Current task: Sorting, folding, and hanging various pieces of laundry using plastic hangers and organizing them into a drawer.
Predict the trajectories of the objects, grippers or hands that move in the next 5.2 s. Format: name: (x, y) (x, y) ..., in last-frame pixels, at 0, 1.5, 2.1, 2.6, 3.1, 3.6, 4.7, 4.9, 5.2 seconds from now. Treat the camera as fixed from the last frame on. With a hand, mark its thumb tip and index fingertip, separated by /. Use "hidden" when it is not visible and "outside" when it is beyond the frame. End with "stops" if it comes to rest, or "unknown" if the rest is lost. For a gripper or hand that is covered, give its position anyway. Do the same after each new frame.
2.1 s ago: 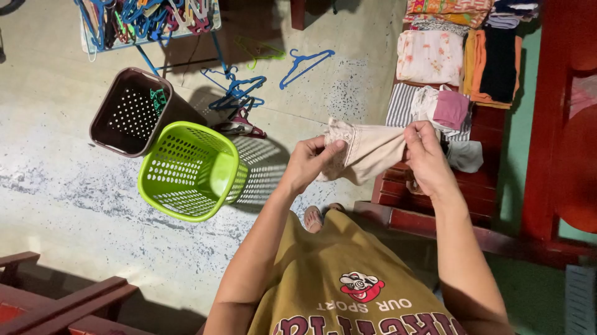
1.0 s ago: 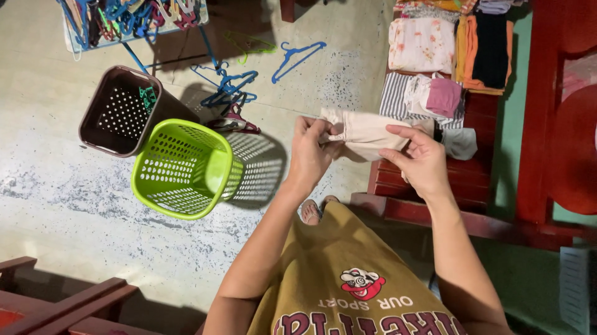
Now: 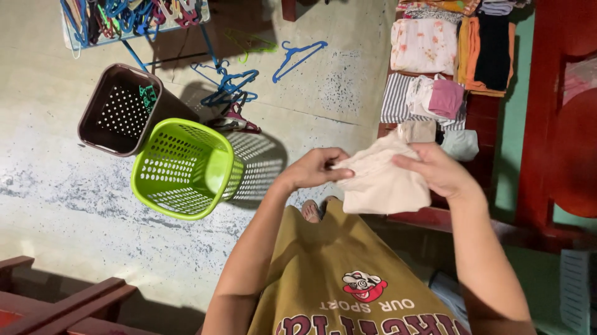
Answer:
beige lace-trimmed underwear: (382, 179) (375, 176) (436, 157) (479, 133) (458, 109) (455, 98) (469, 76) stops
folded rust-brown underwear: hidden (423, 166) (423, 166) (423, 166) (423, 166) (423, 166) (432, 167) (438, 154) (429, 179)
left hand: (352, 176)/(352, 166) (352, 174)/(360, 170) (376, 205)/(377, 190) (409, 162)/(402, 165) (408, 130)/(400, 136) (401, 165)/(413, 138) (437, 150)/(415, 151) (439, 142)/(422, 141) (428, 170)/(413, 171)
right hand: (396, 161)/(386, 157) (380, 165)/(387, 155) (384, 198)/(381, 190) (426, 186)/(424, 175) (435, 153)/(439, 144) (422, 151)/(429, 136) (437, 174)/(428, 171) (455, 153)/(435, 157) (438, 180)/(430, 177)

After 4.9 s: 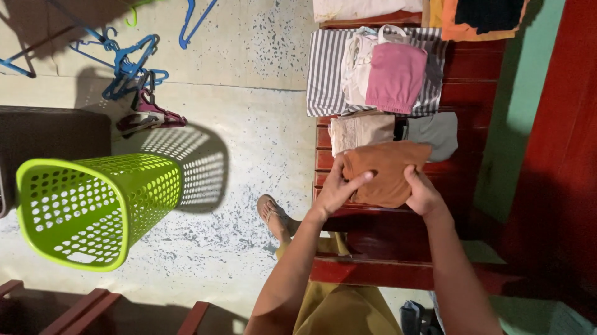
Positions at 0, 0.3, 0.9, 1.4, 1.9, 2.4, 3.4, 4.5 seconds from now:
folded rust-brown underwear: (384, 172) (377, 202) (367, 185) (379, 151) (366, 130) (367, 133) (367, 140) (367, 140)
folded mint and black underwear stack: (433, 135) (433, 135) (433, 135) (433, 135) (433, 135) (433, 135) (421, 147) (117, 270)
left hand: (371, 176)/(358, 156) (366, 205)/(356, 189) (356, 182)/(340, 171) (368, 151)/(349, 137) (353, 132)/(333, 129) (342, 136)/(339, 131) (326, 138)/(315, 134) (120, 246)/(154, 234)
right hand: (413, 164)/(390, 162) (391, 202)/(385, 187) (381, 192)/(377, 188) (397, 144)/(389, 136) (355, 147)/(363, 128) (343, 164)/(345, 139) (409, 151)/(423, 145) (189, 254)/(221, 204)

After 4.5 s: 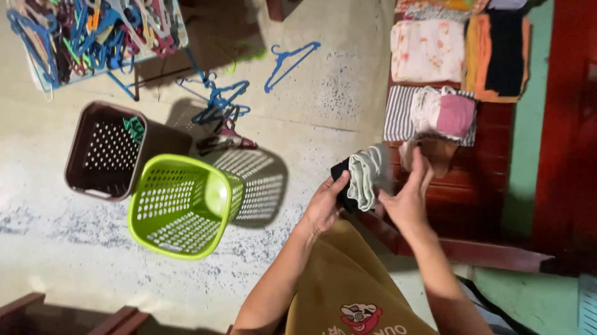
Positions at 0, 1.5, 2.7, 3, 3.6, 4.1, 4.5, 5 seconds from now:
folded mint and black underwear stack: (362, 179) outside outside outside outside outside outside outside
left hand: (348, 173)/(358, 173) outside outside outside outside outside outside outside
right hand: (374, 189)/(416, 149) outside outside outside outside outside outside outside

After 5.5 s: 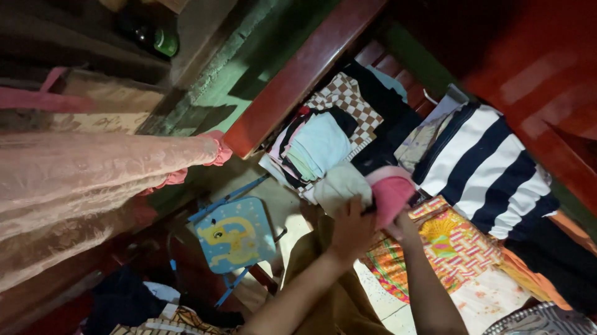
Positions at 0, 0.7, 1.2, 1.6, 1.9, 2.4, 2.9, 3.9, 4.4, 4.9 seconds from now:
folded mint and black underwear stack: (342, 188) (338, 207) (342, 185) (359, 171) (324, 135) (310, 139) stops
stack of bras with a pink one on top: (389, 194) (381, 210) (384, 187) (390, 177) (371, 181) (367, 175) (369, 183) (372, 189) (376, 191) (403, 184)
left hand: (377, 231)/(372, 218) (366, 241)/(365, 235) (367, 209)/(369, 203) (368, 211)/(374, 191) (331, 157)/(323, 138) (307, 160)/(297, 138) (332, 174)/(317, 139) (342, 208)/(336, 190) (370, 201)/(351, 176) (401, 212)/(380, 171)
right hand: (403, 206)/(394, 199) (393, 208)/(368, 204) (408, 195)/(419, 187) (358, 194)/(378, 172) (366, 188)/(375, 169) (347, 173)/(366, 158) (355, 191)/(371, 170) (392, 192)/(396, 183) (399, 192)/(387, 185) (451, 190)/(423, 176)

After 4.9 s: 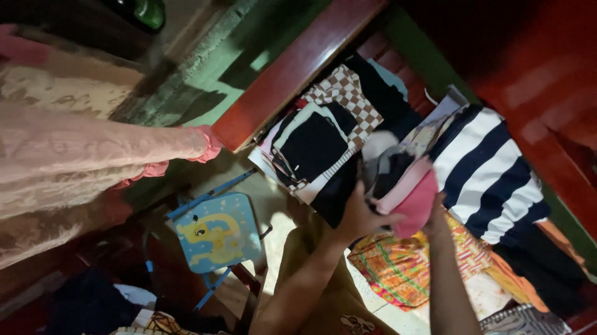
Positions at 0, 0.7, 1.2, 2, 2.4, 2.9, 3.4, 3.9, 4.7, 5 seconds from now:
stack of bras with a pink one on top: (401, 189) (362, 104) (344, 102) (355, 92) (355, 92) (355, 101) (358, 102) (362, 109) stops
left hand: (402, 219)/(379, 174) (347, 156)/(341, 134) (325, 165)/(311, 140) (331, 170)/(319, 137) (332, 171)/(316, 136) (305, 205)/(282, 179) (294, 263)/(273, 242) outside outside outside
right hand: (446, 195)/(416, 180) (370, 90)/(395, 68) (334, 127)/(340, 99) (345, 117)/(354, 77) (348, 111)/(357, 70) (339, 127)/(345, 99) (355, 116)/(362, 82) (367, 276)/(362, 256) outside outside

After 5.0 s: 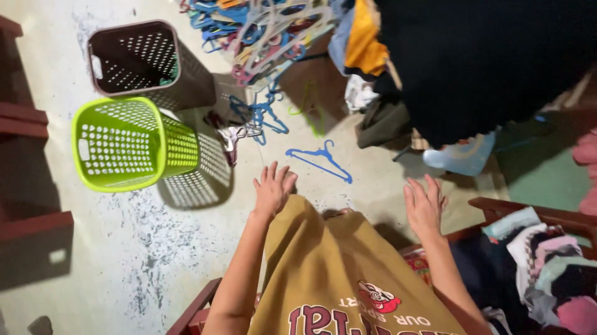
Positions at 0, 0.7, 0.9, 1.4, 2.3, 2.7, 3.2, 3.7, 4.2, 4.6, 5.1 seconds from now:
black garment on a blue hanger: (485, 61) (485, 61) (485, 61) (485, 61) (485, 61) (485, 61) (480, 61) (518, 110) (504, 89) (476, 57) (307, 131)
beige striped shirt on a blue hanger: (474, 32) (474, 32) (474, 32) (474, 32) (474, 32) (474, 32) (474, 32) (445, 51) (446, 42) (426, 1) (372, 15)
left hand: (295, 182)/(287, 168) (210, 147)/(205, 139) (211, 155)/(203, 149) (207, 153)/(200, 145) (319, 41)/(321, 35) outside outside outside outside outside (228, 101)/(236, 78)
right hand: (406, 191)/(410, 181) (301, 151)/(306, 143) (297, 149)/(301, 141) (302, 119)/(307, 112) (429, 52)/(436, 43) outside outside outside outside outside (241, 37)/(215, 12)

